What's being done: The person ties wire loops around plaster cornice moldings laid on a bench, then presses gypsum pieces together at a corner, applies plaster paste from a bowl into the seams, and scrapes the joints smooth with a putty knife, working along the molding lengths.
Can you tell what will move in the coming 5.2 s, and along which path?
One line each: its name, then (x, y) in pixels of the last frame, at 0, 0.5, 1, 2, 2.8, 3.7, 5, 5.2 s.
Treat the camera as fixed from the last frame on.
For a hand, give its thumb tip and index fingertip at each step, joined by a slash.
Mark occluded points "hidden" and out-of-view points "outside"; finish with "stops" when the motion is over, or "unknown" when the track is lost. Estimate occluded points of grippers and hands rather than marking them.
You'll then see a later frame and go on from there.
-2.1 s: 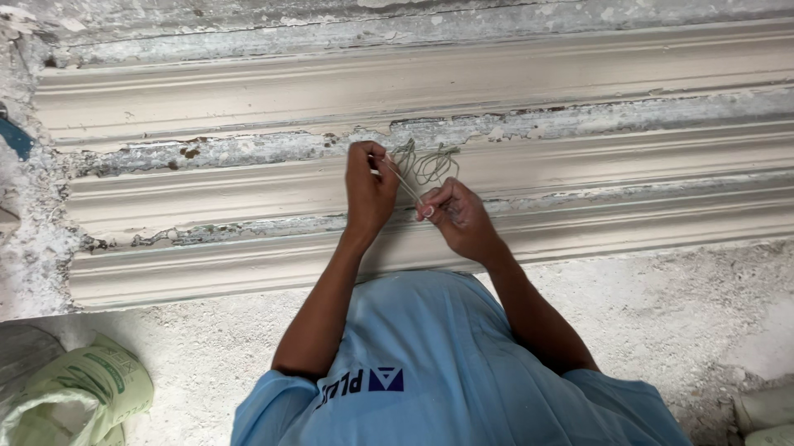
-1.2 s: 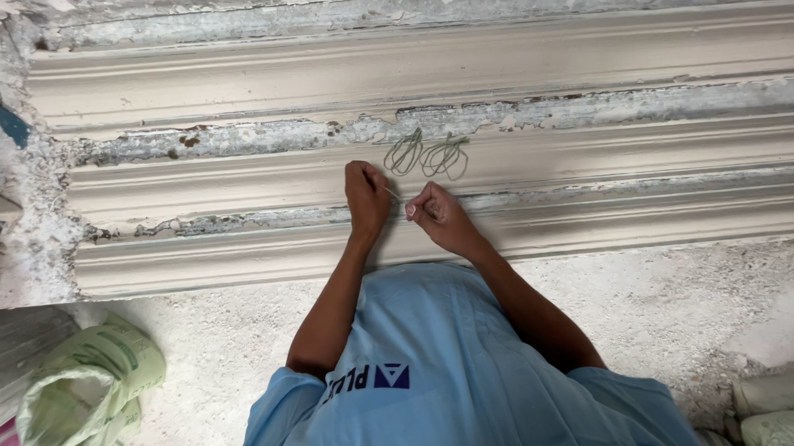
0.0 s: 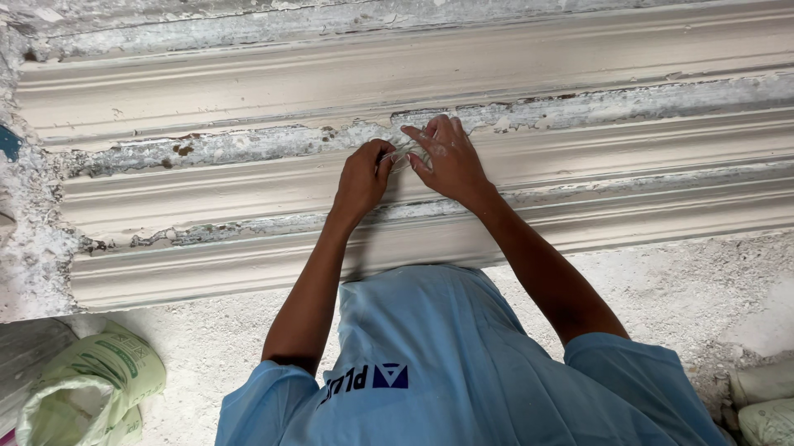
bunch of pale green wire loops: (403, 152) (406, 158) (405, 158) (447, 167) (511, 165) (462, 152) (444, 194) (442, 191)
left hand: (390, 157)/(389, 152) (390, 162)/(399, 144) (399, 157)/(398, 128) (428, 186)/(426, 161) (436, 176)/(430, 169) (415, 181)/(407, 188) (424, 179)/(430, 175) (435, 173)/(440, 166)
right hand: (411, 158)/(405, 131) (404, 170)/(401, 140) (404, 165)/(408, 145) (466, 201)/(459, 205) (507, 181)/(503, 182) (475, 147)/(469, 146) (460, 170)/(455, 177) (463, 178)/(446, 178)

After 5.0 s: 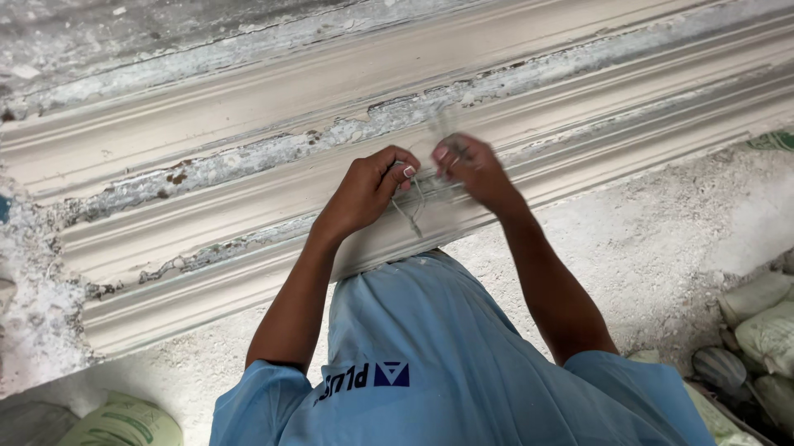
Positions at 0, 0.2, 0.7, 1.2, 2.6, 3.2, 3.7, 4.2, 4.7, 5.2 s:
bunch of pale green wire loops: (427, 180) (425, 177) (425, 178) (443, 181) outside outside hidden hidden hidden hidden
small white rectangular container: hidden hidden hidden hidden hidden hidden outside outside outside (76, 217)
left hand: (407, 167)/(412, 163) (416, 159)/(419, 153) (418, 167)/(414, 141) (424, 180)/(433, 127) outside outside (388, 257)/(386, 252) (294, 310)/(289, 302) (51, 361)/(50, 366) (58, 414)/(42, 398)
right hand: (437, 156)/(433, 164) (441, 162)/(425, 166) (435, 182)/(415, 177) (454, 190)/(437, 196) outside outside (438, 153)/(428, 156) (307, 208)/(301, 211) (153, 215)/(127, 173) (157, 217)/(155, 169)

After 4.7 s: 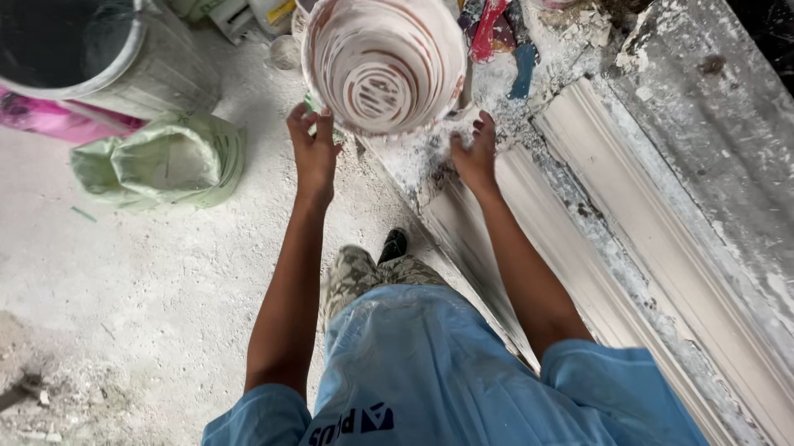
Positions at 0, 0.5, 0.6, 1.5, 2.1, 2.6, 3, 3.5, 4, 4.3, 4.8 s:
plaster-coated orange bowl: (385, 62) (332, 68) (335, 42) (433, 26) (426, 2) hidden hidden hidden hidden hidden hidden
small white rectangular container: (463, 114) (498, 123) (454, 102) (426, 25) (426, 25) hidden hidden hidden hidden hidden hidden
purple-handled putty knife: (469, 17) (469, 17) (469, 17) (469, 17) (467, 22) (355, 47) (420, 117) (419, 216) (427, 214) (436, 202) (430, 205)
left hand: (328, 113)/(307, 105) (283, 135)/(282, 111) (285, 110)/(279, 78) (411, 43)/(388, 43) (449, 120)/(434, 96) (336, 93)/(326, 56) (392, 161)/(396, 138) (384, 259)/(395, 235) (397, 253)/(399, 242) (422, 243)/(423, 235) (408, 239)/(414, 224)
right hand: (458, 142)/(490, 115) (474, 157)/(509, 141) (436, 153)/(475, 121) (441, 291)/(463, 281) (404, 290)/(415, 284) (397, 219)/(405, 226) (417, 209)/(427, 220) (466, 213)/(453, 224) (466, 230)/(467, 230) (460, 227)/(467, 235) (458, 229)/(457, 225)

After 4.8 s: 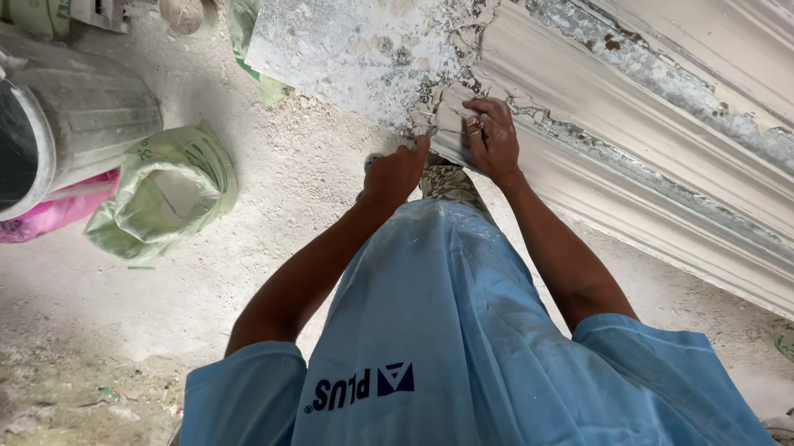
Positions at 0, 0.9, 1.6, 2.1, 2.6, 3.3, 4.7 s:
purple-handled putty knife: (431, 131) (417, 125) (401, 130) (446, 123) (504, 166) (499, 135) (433, 88)
left hand: (421, 153)/(420, 134) (403, 149)/(404, 132) (405, 126)/(406, 118) (447, 124)/(439, 109) (481, 160)/(482, 141) (504, 147)/(484, 117) (428, 113)/(429, 97)
right hand: (468, 117)/(464, 112) (453, 124)/(454, 127) (441, 142)/(442, 147) (462, 161)/(474, 117) (509, 177)/(496, 148) (501, 162)/(505, 122) (476, 48)/(483, 53)

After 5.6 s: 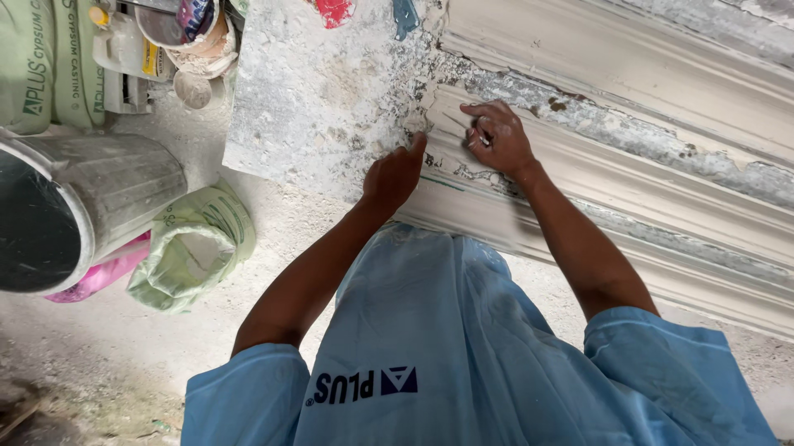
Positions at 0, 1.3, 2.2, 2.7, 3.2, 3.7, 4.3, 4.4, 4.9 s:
purple-handled putty knife: (427, 129) (422, 135) (435, 117) (442, 107) (438, 112) (425, 136) (417, 113) (419, 117) (380, 173)
left hand: (411, 159)/(417, 130) (407, 168)/(410, 147) (429, 126)/(427, 128) (441, 134)/(440, 129) (424, 139)/(426, 118) (420, 171)/(423, 147) (404, 145)/(405, 120) (406, 150)/(409, 123) (417, 156)/(417, 137)
right hand: (466, 130)/(474, 137) (463, 151)/(464, 143) (481, 124)/(485, 117) (484, 116)/(485, 99) (464, 124)/(471, 100) (455, 142)/(457, 122) (448, 123)/(451, 106) (446, 126)/(450, 109) (438, 147)/(441, 129)

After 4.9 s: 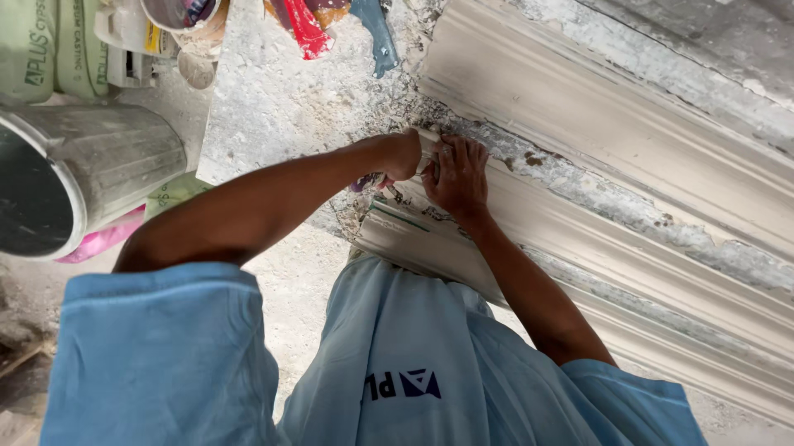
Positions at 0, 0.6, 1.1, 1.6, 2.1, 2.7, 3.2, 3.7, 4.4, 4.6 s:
purple-handled putty knife: (370, 180) (412, 147) (433, 148) (426, 125) (420, 158) (433, 176) (433, 161) (433, 145) hidden hidden
left hand: (408, 168)/(412, 146) (406, 160)/(404, 144) (434, 184)/(428, 168) (415, 157)/(415, 132) (412, 175)/(409, 164) (415, 196)/(414, 185) (428, 163)/(430, 151) (426, 170)/(423, 158) (443, 136)/(438, 129) (431, 127)/(434, 117)
right hand: (431, 161)/(436, 144) (455, 147)/(458, 133) (463, 154)/(464, 140) (458, 153)/(458, 139) (466, 157)/(473, 148) (474, 158)/(479, 141) (463, 150)/(468, 133) (461, 145)/(467, 128) stops

